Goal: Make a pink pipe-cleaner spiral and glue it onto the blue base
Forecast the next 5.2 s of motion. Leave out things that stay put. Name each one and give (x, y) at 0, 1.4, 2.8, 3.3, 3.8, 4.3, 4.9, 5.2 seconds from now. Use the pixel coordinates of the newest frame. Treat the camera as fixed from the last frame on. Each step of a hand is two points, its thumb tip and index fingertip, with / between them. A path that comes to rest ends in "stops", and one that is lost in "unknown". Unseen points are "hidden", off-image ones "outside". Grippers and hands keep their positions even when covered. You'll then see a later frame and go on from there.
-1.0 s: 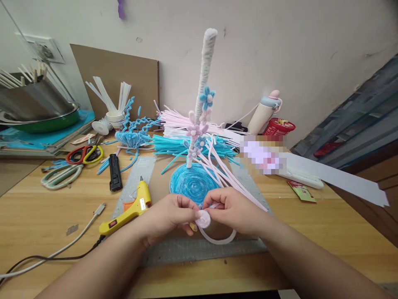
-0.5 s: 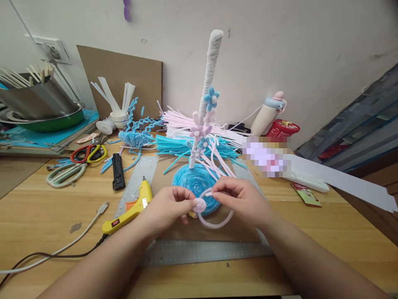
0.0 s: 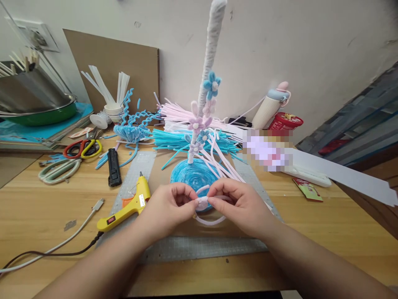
pink pipe-cleaner spiral: (202, 203) (201, 201) (200, 199) (197, 197) (197, 195) (196, 193) (200, 198) (200, 202)
left hand: (206, 206)/(198, 206) (206, 202)/(199, 202) (202, 193)/(196, 201) (199, 191)/(196, 198) (197, 189)/(199, 195) (194, 186)/(195, 191) (201, 192)/(198, 199) (204, 196)/(197, 203)
right hand: (208, 200)/(209, 201) (202, 201)/(204, 202) (203, 197)/(208, 203) (201, 202)/(207, 202) (197, 200)/(202, 199) (202, 197)/(200, 197) (200, 200)/(201, 199) (199, 204)/(206, 206)

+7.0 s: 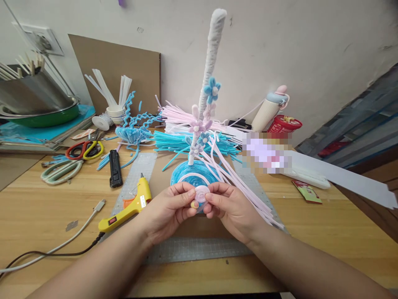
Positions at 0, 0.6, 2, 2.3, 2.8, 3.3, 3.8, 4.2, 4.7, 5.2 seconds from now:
pink pipe-cleaner spiral: (201, 194) (205, 188) (204, 189) (206, 187) (208, 187) (206, 191) (205, 194) (203, 199) (203, 201) (203, 206)
left hand: (199, 193)/(194, 196) (193, 184)/(190, 195) (205, 196)/(202, 196) (206, 196)/(205, 197) (203, 193)/(199, 191) (203, 194)/(201, 201) (198, 194)/(203, 196) (199, 194)/(206, 200) (203, 195)/(203, 200) (201, 202)/(204, 212)
right hand: (205, 195)/(207, 195) (208, 189)/(208, 190) (202, 194)/(200, 200) (206, 190)/(204, 197) (207, 191)/(204, 194) (204, 195)/(202, 196) (201, 198)/(202, 203) (198, 201)/(200, 213) (200, 203)/(202, 214) (198, 210)/(205, 218)

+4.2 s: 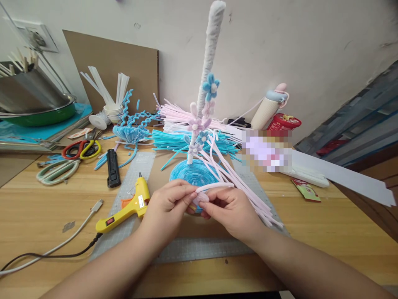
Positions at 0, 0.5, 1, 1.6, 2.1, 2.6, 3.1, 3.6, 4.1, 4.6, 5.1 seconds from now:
pink pipe-cleaner spiral: (201, 199) (202, 201) (201, 206) (200, 205) (203, 213) (200, 199) (200, 198) (201, 198) (203, 197) (195, 188) (198, 196)
left hand: (198, 193)/(205, 200) (202, 195)/(202, 200) (200, 201)/(203, 211) (200, 200)/(197, 212) (203, 210)/(200, 221) (200, 196)/(197, 201) (197, 195)/(196, 201) (188, 205)/(203, 207) (203, 194)/(201, 195) (200, 191)/(197, 198) (204, 196)/(193, 208)
right hand: (197, 201)/(199, 213) (199, 203)/(201, 214) (197, 210)/(204, 217) (200, 207)/(204, 215) (209, 207)/(204, 213) (208, 198)/(211, 207) (209, 195)/(210, 202) (208, 200)/(203, 214) (205, 194)/(208, 212) (203, 190)/(205, 201) (207, 186)/(208, 197)

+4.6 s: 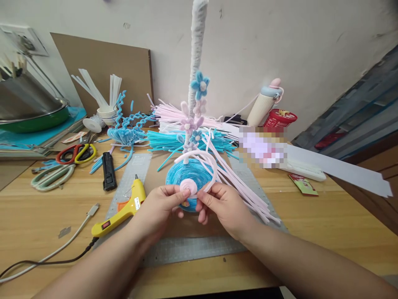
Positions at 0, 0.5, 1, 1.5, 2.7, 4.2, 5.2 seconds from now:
pink pipe-cleaner spiral: (189, 189) (193, 196) (190, 193) (189, 191) (193, 203) (197, 218) (198, 201)
left hand: (194, 191)/(192, 199) (198, 197)/(188, 209) (195, 193)/(184, 208) (193, 191)/(185, 205) (197, 203)/(187, 214) (187, 208)/(192, 208) (198, 204)/(190, 205)
right hand: (197, 191)/(200, 201) (200, 186)/(203, 197) (198, 188)/(202, 199) (197, 194)/(200, 197) (195, 199)/(197, 201) (194, 214)/(202, 217) (199, 197)/(204, 201)

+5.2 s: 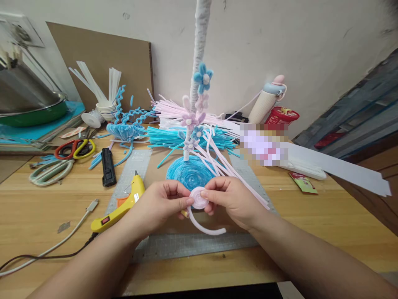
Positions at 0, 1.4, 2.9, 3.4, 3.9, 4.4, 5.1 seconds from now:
pink pipe-cleaner spiral: (199, 198) (185, 176) (184, 176) (186, 178) (190, 182) stops
left hand: (198, 201)/(190, 202) (189, 179)/(186, 186) (187, 179)/(184, 186) (187, 180)/(186, 191) (192, 185)/(192, 192) (195, 188)/(191, 196) (194, 184)/(187, 194)
right hand: (199, 193)/(205, 198) (210, 178)/(200, 177) (201, 188)/(204, 178) (195, 188)/(198, 191) (199, 187)/(202, 187) (198, 187)/(203, 184) (201, 183)/(201, 185)

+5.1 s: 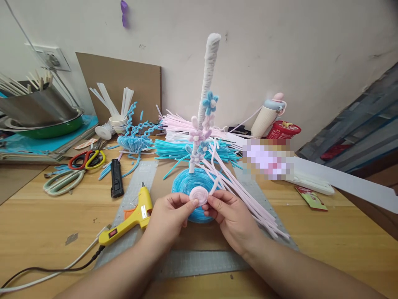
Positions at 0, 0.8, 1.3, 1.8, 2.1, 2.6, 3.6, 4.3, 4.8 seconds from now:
pink pipe-cleaner spiral: (199, 196) (202, 207) (203, 207) (202, 216) (205, 210) (191, 191) (200, 199) (202, 202) (201, 206)
left hand: (202, 198)/(194, 208) (204, 210)/(194, 220) (202, 209)/(193, 220) (202, 216)/(196, 226) (205, 214)/(196, 221) (193, 193)/(180, 209) (204, 205)/(198, 210) (204, 206)/(196, 213) (204, 208)/(195, 217)
right hand: (209, 197)/(209, 199) (209, 204)/(212, 206) (205, 203)/(201, 208) (201, 215)/(199, 218) (201, 213)/(199, 202) (204, 199)/(204, 205) (209, 197)/(209, 199) (209, 198)/(211, 199) (207, 200)/(201, 204)

